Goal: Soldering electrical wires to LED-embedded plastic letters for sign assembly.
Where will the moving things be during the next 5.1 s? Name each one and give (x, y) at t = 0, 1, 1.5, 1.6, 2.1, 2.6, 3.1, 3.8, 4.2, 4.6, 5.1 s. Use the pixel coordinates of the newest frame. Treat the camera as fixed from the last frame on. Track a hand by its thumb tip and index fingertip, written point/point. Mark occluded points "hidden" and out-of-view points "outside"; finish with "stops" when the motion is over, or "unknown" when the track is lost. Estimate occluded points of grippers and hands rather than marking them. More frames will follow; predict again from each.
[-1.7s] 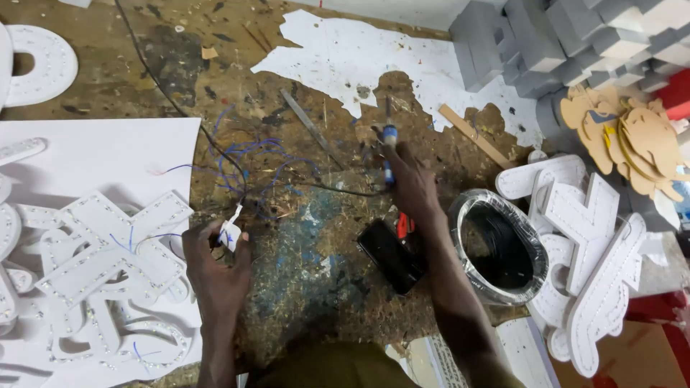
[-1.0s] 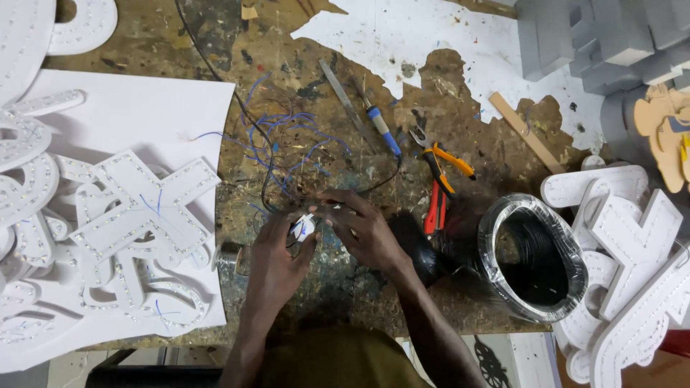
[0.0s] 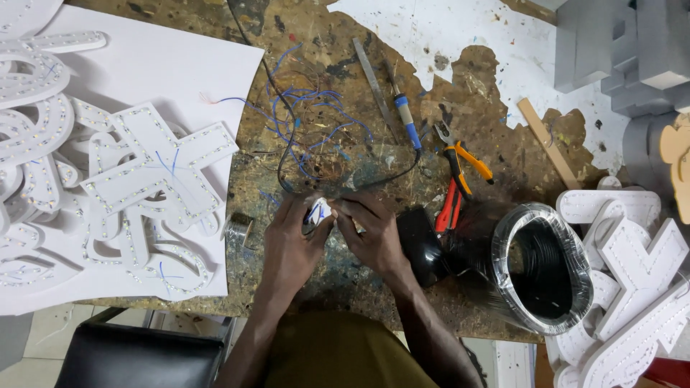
small white LED piece with wires: (319, 211) (322, 209) (326, 208) (327, 207) (328, 208) (330, 207) (333, 207) (341, 206) (340, 203) (343, 204) (341, 219)
left hand: (331, 217)/(320, 192) (330, 218)/(323, 183) (331, 224)/(320, 193) (329, 222)/(320, 192) (328, 219)/(328, 195) (328, 214)/(325, 200) (322, 206)/(327, 199) (338, 210)/(340, 203) (333, 209)/(332, 205) (335, 212)/(335, 202) (331, 212)/(331, 206)
right hand: (337, 210)/(331, 201) (337, 208)/(331, 199) (345, 208)/(332, 194) (345, 210)/(335, 195) (341, 210)/(337, 203) (345, 209)/(343, 202) (345, 211)/(348, 208) (355, 205)/(357, 204) (356, 203)/(351, 195) (357, 198)/(350, 202) (347, 205)/(343, 209)

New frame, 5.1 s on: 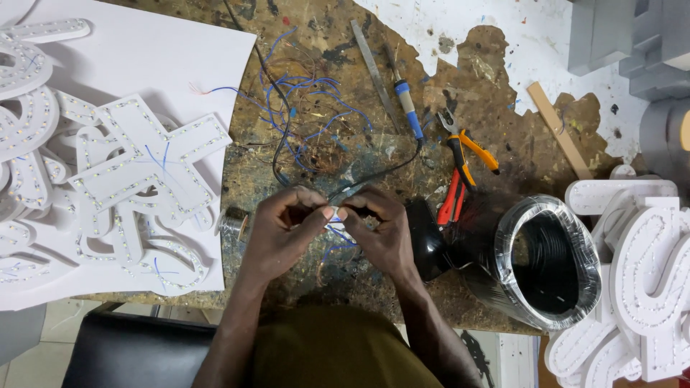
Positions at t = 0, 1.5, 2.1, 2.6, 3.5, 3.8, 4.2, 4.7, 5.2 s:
small white LED piece with wires: (335, 218) (332, 194) (361, 195) (419, 226) (550, 295) (565, 303) (561, 303) (562, 313) (542, 303)
left hand: (325, 210)/(325, 204) (311, 196)/(319, 186) (339, 197)/(348, 189) (418, 239)/(417, 218) (536, 298)/(549, 285) (556, 309)/(565, 295) (555, 310)/(561, 294) (553, 318)/(559, 309) (524, 305)/(525, 289)
right hand: (341, 203)/(338, 207) (341, 200)/(338, 194) (369, 197)/(371, 197) (426, 235)/(439, 242) (563, 310)/(564, 314) (576, 317)/(577, 317) (577, 320)/(565, 313) (575, 323)/(583, 333) (568, 319)/(570, 314)

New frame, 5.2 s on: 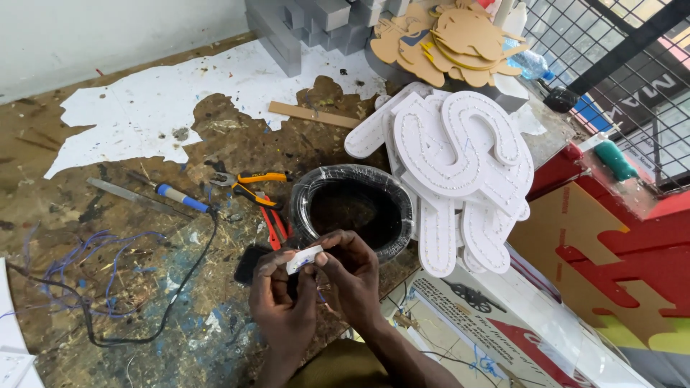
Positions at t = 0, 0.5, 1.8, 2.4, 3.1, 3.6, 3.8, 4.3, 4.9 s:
small white LED piece with wires: (304, 259) (297, 254) (342, 225) (356, 232) (353, 245) (350, 241) (358, 235) (364, 228) (356, 232)
left hand: (306, 268)/(292, 259) (304, 258)/(294, 248) (334, 233)/(332, 212) (343, 231)/(351, 217) (349, 240)/(356, 232) (343, 234)/(340, 229) (346, 225)/(350, 217) (356, 228)/(355, 213) (353, 231)/(355, 219)
right hand: (318, 256)/(323, 250) (315, 248)/(309, 245) (354, 220)/(347, 219) (374, 223)/(360, 221) (362, 241)/(356, 233) (356, 238)/(354, 233) (366, 228)/(361, 225) (374, 222)/(370, 216) (355, 227)/(353, 220)

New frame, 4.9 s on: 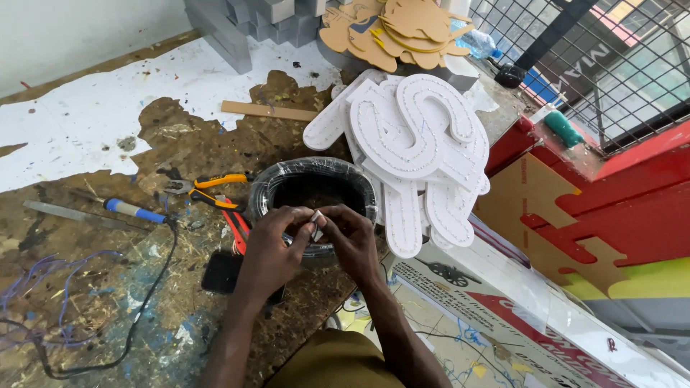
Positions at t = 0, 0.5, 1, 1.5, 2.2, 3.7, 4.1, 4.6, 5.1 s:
small white LED piece with wires: (317, 222) (342, 217) (344, 210) (371, 202) (359, 222) (321, 235) (315, 237) (319, 240) (328, 221)
left hand: (313, 221)/(314, 209) (337, 232)/(335, 213) (336, 230)/(332, 205) (310, 219)/(312, 216) (328, 207)/(336, 204) (317, 227)/(329, 225) (318, 235)/(322, 218) (303, 207)/(315, 209) (317, 218)/(313, 204)
right hand: (315, 217)/(313, 211) (346, 213)/(341, 210) (343, 207)/(340, 202) (378, 200)/(372, 193) (361, 217)/(353, 202) (311, 251)/(304, 246) (315, 241)/(303, 235) (313, 246)/(313, 247) (322, 213)/(324, 219)

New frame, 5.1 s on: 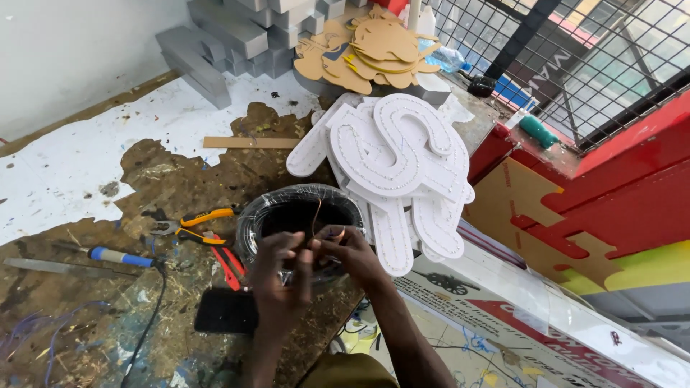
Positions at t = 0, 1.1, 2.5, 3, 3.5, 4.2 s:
small white LED piece with wires: (317, 249) (331, 247) (282, 263) (277, 265) (235, 294) (149, 267)
left hand: (305, 248)/(300, 235) (308, 239)/(306, 236) (277, 258)/(279, 254) (239, 266)/(248, 242) (240, 289)/(247, 281) (162, 277)/(167, 260)
right hand: (311, 241)/(313, 246) (333, 215)/(325, 219) (285, 260)/(280, 254) (288, 259)/(283, 255) (247, 292)/(239, 278) (192, 268)/(171, 251)

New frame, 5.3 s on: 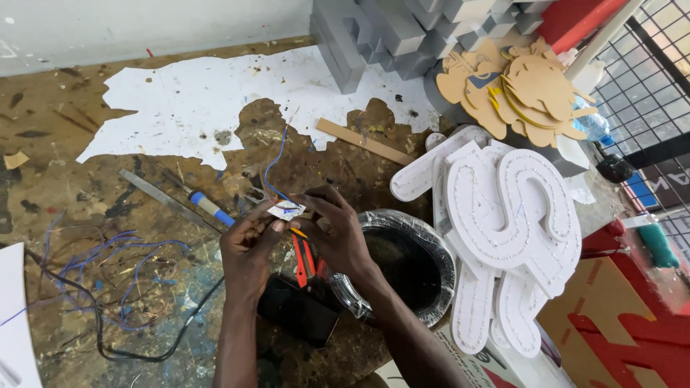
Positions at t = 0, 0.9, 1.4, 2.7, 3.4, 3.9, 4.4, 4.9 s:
small white LED piece with wires: (286, 210) (262, 213) (256, 172) (238, 184) stops
left hand: (282, 225)/(272, 199) (251, 227)/(232, 198) (175, 273)/(173, 258) outside outside outside outside outside
right hand: (289, 223)/(292, 198) (263, 227)/(274, 205) (258, 189)/(264, 169) (132, 381)/(129, 382) outside outside/(16, 378) (224, 362)/(219, 335) (184, 372)/(196, 347)

